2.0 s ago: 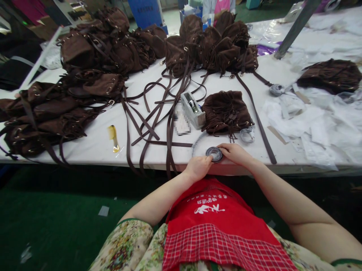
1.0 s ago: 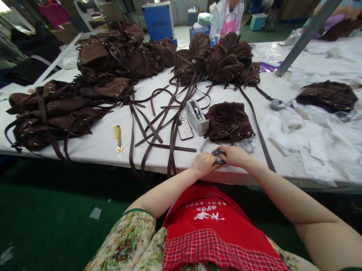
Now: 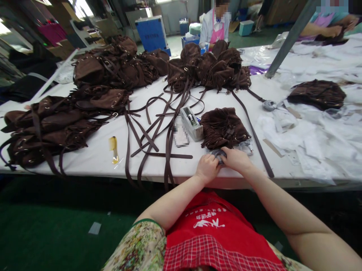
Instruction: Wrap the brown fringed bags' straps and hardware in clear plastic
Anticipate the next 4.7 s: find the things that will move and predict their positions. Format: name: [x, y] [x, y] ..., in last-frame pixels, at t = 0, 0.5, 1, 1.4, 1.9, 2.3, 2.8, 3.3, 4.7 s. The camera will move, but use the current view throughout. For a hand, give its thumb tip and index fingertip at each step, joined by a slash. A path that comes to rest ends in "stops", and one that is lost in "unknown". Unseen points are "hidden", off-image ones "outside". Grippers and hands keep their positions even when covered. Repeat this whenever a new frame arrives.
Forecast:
coiled strap in clear plastic: [218, 157] [218, 158] [219, 157] [219, 156] [219, 158] [219, 157] [220, 158] [219, 158] [217, 146]
brown cardboard strip: [273, 148] [273, 148] [273, 148] [273, 148] [273, 148] [273, 148] [272, 150] [272, 150] [224, 157]
left hand: [222, 166]/[217, 164] [211, 164]/[213, 155] [218, 165]/[219, 164] [218, 166]/[221, 164] [216, 166]/[221, 163] [217, 167]/[221, 163] [217, 167]/[221, 163] [218, 167]/[220, 163] [213, 148]/[213, 151]
right hand: [222, 155]/[222, 152] [223, 155]/[219, 150] [252, 143]/[250, 143] [273, 145]/[274, 147] [272, 145]/[269, 143] [271, 147]/[270, 146] [273, 151]/[278, 152] [274, 156]/[275, 157] [225, 164]/[227, 168]

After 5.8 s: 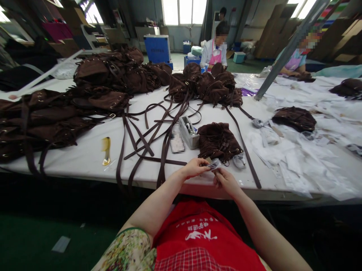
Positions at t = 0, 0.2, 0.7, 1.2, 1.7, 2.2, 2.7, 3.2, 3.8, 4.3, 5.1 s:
coiled strap in clear plastic: [214, 164] [214, 164] [212, 171] [211, 171] [215, 168] stops
left hand: [213, 169]/[212, 168] [213, 168]/[212, 169] [211, 176]/[211, 174] [212, 179]/[211, 169] [219, 175]/[216, 175] [220, 175]/[215, 175] [217, 170]/[215, 173] [215, 171]/[214, 175] [214, 173]/[213, 177] [214, 172]/[214, 176] [215, 171]/[215, 174]
right hand: [215, 171]/[212, 172] [216, 178]/[217, 170] [213, 172]/[215, 174] [212, 176]/[211, 177] [217, 169]/[216, 170] [217, 169]/[216, 169] [221, 173]/[212, 167] [220, 150]/[212, 144] [192, 134]/[194, 135] [195, 140]/[197, 142] [217, 170]/[219, 175]

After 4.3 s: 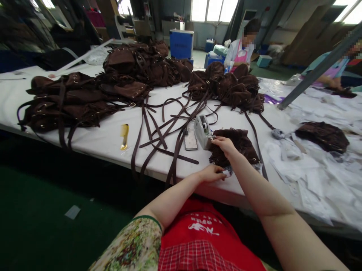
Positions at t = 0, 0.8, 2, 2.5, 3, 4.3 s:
left hand: [227, 176]/[226, 179] [228, 175]/[227, 178] [227, 171]/[227, 174] [226, 176]/[227, 174] [217, 174]/[221, 165] [201, 164]/[200, 159]
right hand: [211, 140]/[212, 142] [232, 174]/[232, 179] [226, 177]/[226, 180] [233, 179]/[230, 179] [244, 161]/[239, 165] unknown

